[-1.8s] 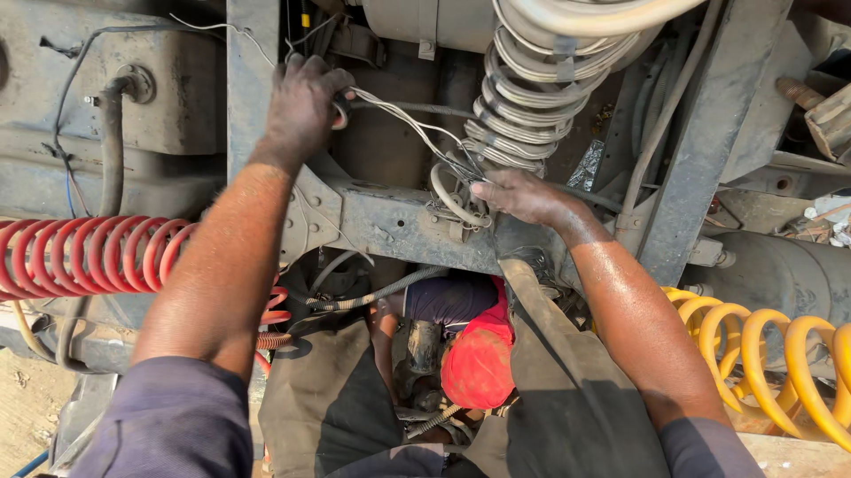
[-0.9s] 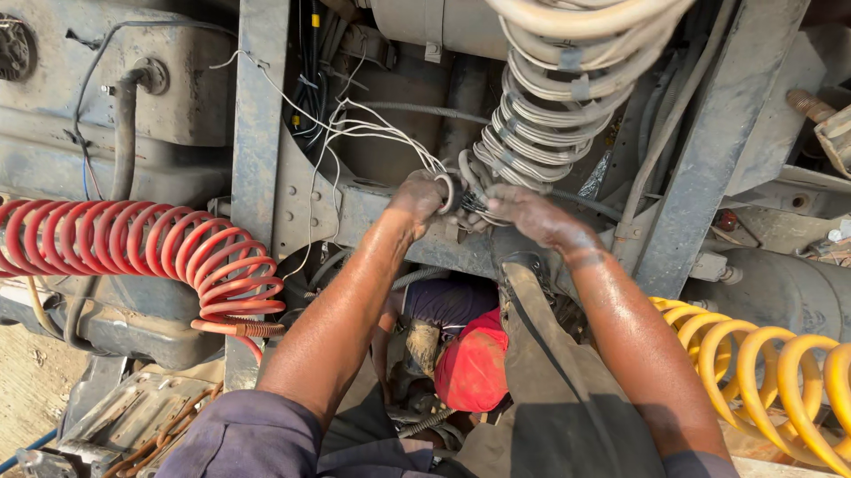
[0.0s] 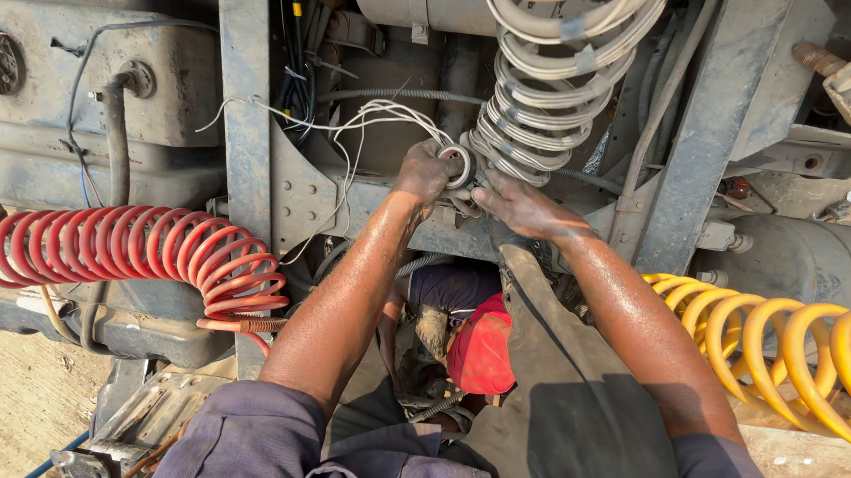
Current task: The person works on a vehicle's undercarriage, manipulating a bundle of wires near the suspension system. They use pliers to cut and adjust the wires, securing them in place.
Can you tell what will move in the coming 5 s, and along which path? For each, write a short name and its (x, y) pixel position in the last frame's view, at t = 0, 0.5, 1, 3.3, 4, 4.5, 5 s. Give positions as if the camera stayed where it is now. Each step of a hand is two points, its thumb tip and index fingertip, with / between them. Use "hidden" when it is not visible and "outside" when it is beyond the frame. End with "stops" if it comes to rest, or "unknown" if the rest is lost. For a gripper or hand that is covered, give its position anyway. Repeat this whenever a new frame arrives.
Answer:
roll of black electrical tape: (455, 166) (462, 169) (458, 158) hidden hidden (486, 202) (483, 185)
bundle of thin white wires: (392, 113) (400, 109) (402, 97) (412, 103) (406, 101) (403, 113) (394, 104)
right hand: (469, 187)/(477, 168) (469, 196)/(489, 156) (490, 181)/(492, 207) (509, 168)/(494, 155) (496, 167)/(488, 158) (507, 156)/(502, 160) (490, 187)/(486, 180)

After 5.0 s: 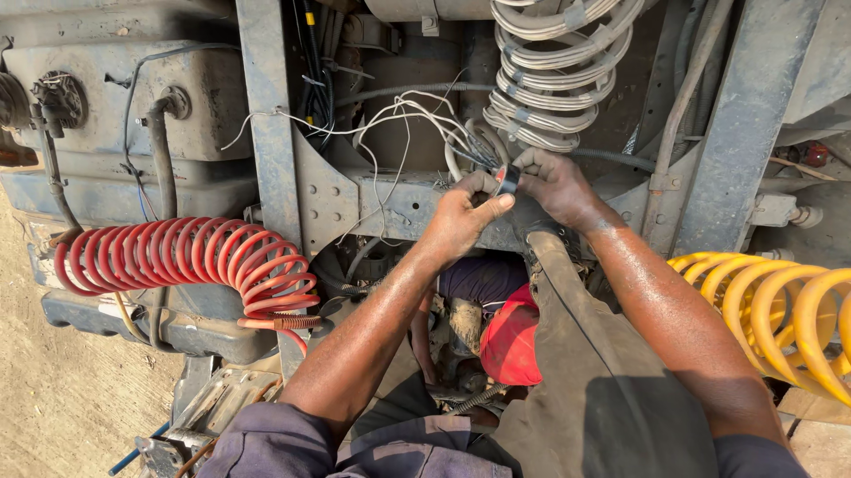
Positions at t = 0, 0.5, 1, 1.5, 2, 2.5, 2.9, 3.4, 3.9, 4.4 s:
roll of black electrical tape: (507, 181) (505, 152) (501, 152) (495, 161) (489, 169) (483, 177) (475, 171) (466, 164) (458, 158) (480, 149)
bundle of thin white wires: (415, 110) (408, 115) (403, 122) (419, 119) (425, 121) (410, 124) (389, 125) (401, 127) (397, 125) (392, 132)
left hand: (507, 201)/(502, 197) (508, 172)/(493, 148) (495, 141)/(485, 126) (502, 183)/(491, 174) (503, 184)/(487, 200) (493, 180)/(493, 184) (485, 166)/(485, 151) (447, 181)/(444, 164) (458, 167)/(461, 171) (506, 148)/(477, 144)
right hand: (514, 182)/(510, 174) (498, 182)/(503, 155) (510, 169)/(504, 144) (516, 163)/(497, 149) (514, 179)/(505, 195) (499, 182)/(496, 175) (473, 181)/(472, 159) (456, 140)/(459, 170) (472, 167)/(470, 157) (487, 188)/(483, 180)

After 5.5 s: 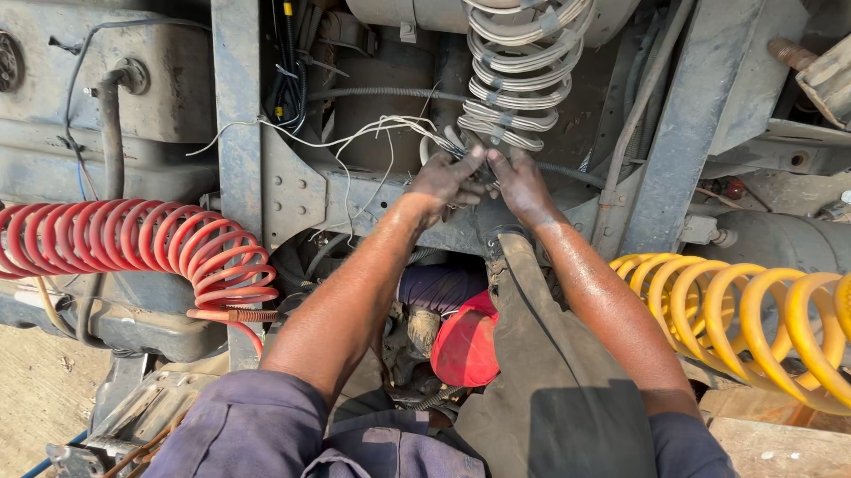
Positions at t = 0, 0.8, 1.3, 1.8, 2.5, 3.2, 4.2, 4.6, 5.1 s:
roll of black electrical tape: hidden hidden hidden (478, 160) hidden hidden (478, 138) (488, 155) (473, 159)
bundle of thin white wires: (399, 125) (389, 126) (403, 122) (394, 134) (402, 135) (393, 133) (381, 139) (367, 138) (398, 140)
left hand: (482, 158)/(469, 169) (489, 168)/(482, 149) (468, 166)/(456, 159) (486, 172)/(486, 172) (465, 175)/(460, 173) (504, 158)/(491, 159) (489, 146)/(476, 139) (492, 168)/(466, 173) (460, 177)/(460, 171)
right hand: (488, 153)/(491, 157) (477, 183)/(479, 152) (487, 160)/(491, 143) (487, 172)/(485, 174) (485, 156)/(481, 160) (477, 181)/(484, 163) (475, 179)/(478, 152) (471, 175)/(468, 168) (478, 152)/(479, 157)

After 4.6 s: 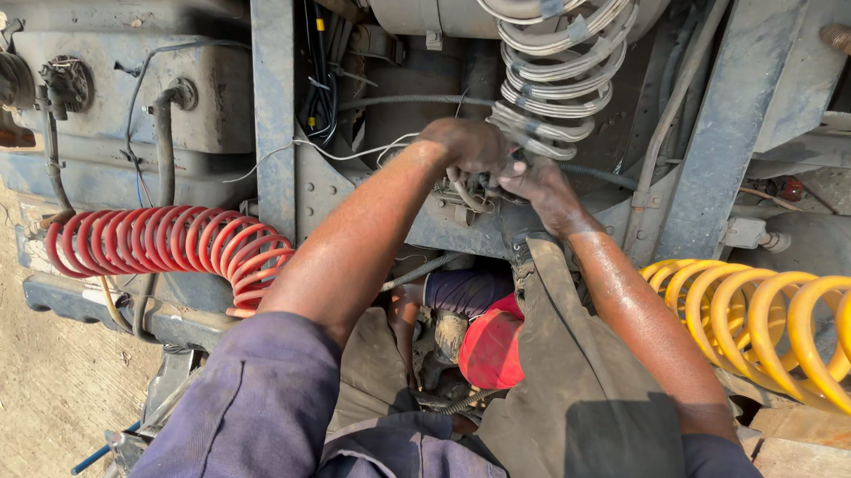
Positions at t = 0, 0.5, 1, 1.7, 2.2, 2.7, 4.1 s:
roll of black electrical tape: (515, 158) (500, 162) (485, 166) (524, 151) (521, 162) (517, 172) (502, 176)
bundle of thin white wires: (396, 145) (426, 146) (413, 143) (413, 141) (434, 145) (420, 148) (419, 155)
left hand: (518, 172)/(493, 177) (487, 181)/(487, 175) (485, 148)/(492, 157) (516, 138)/(487, 142) (509, 181)/(503, 190) (512, 151)/(505, 154) (490, 186)/(467, 174)
right hand: (497, 179)/(495, 172) (505, 156)/(506, 161) (507, 175)/(509, 184) (507, 157)/(508, 164) (515, 160)/(510, 167) (514, 178)/(506, 170) (503, 176)/(502, 175)

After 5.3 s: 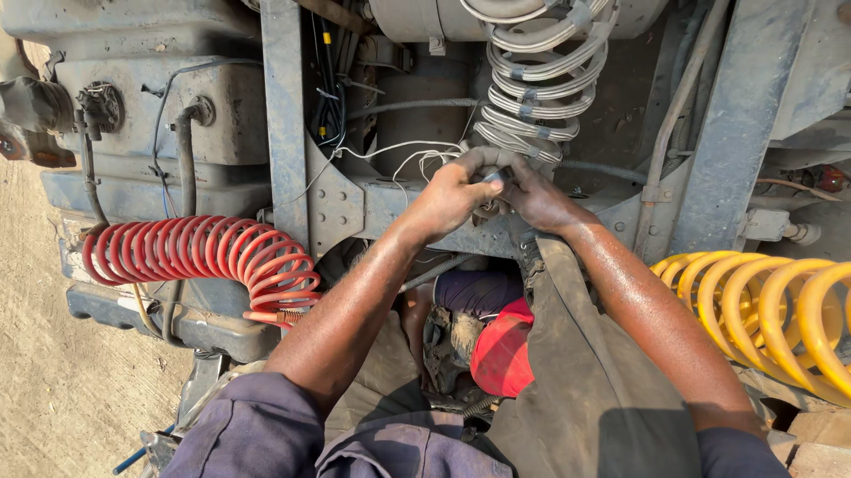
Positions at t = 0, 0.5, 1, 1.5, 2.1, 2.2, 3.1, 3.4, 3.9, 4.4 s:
roll of black electrical tape: (496, 178) (501, 175) (506, 172) (506, 166) (494, 203) (493, 212) hidden hidden hidden hidden
bundle of thin white wires: (423, 151) (411, 152) (428, 152) (440, 160) (419, 164) (421, 166) (420, 168) (430, 166) (441, 172) (424, 168)
left hand: (499, 181)/(506, 162) (518, 153)/(491, 156) (495, 166)/(490, 173) (500, 223)/(492, 228) (515, 211)/(497, 204) (518, 210)/(505, 205) (526, 157)/(486, 157) (510, 183)/(497, 179) (532, 203)/(522, 207) (510, 160)/(500, 170)
right hand: (493, 190)/(492, 159) (498, 164)/(489, 161) (515, 159)/(501, 175) (521, 174)/(518, 183) (513, 191)/(497, 172) (514, 191)/(501, 172) (507, 174)/(507, 164) (505, 168)/(511, 180) (515, 171)/(537, 188) (512, 184)/(500, 161)

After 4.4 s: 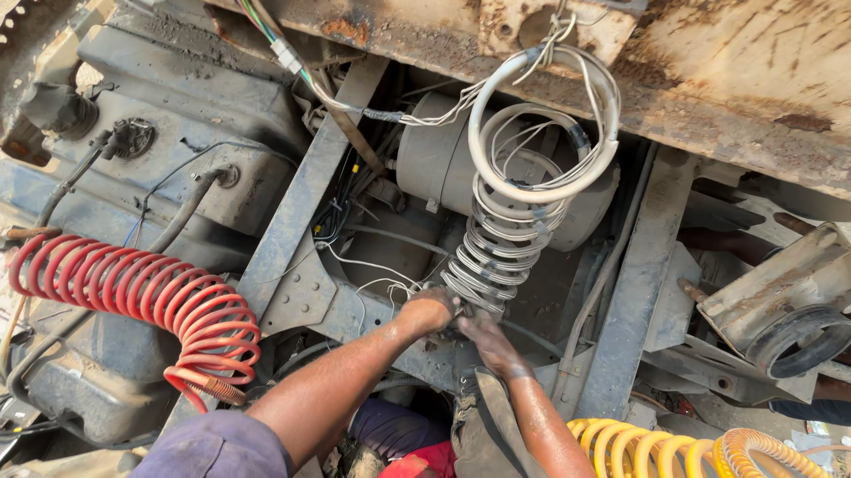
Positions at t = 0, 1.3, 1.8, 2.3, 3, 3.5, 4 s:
bundle of thin white wires: (392, 281) (399, 283) (393, 283) (392, 281) (367, 316) (330, 319) (313, 342)
left hand: (463, 300)/(451, 306) (465, 328)/(453, 330) unknown
right hand: (462, 319)/(454, 298) (469, 302)/(472, 318) (443, 315)/(441, 326) (442, 319)/(448, 308) (443, 323)/(447, 310) (441, 322)/(443, 295) unknown

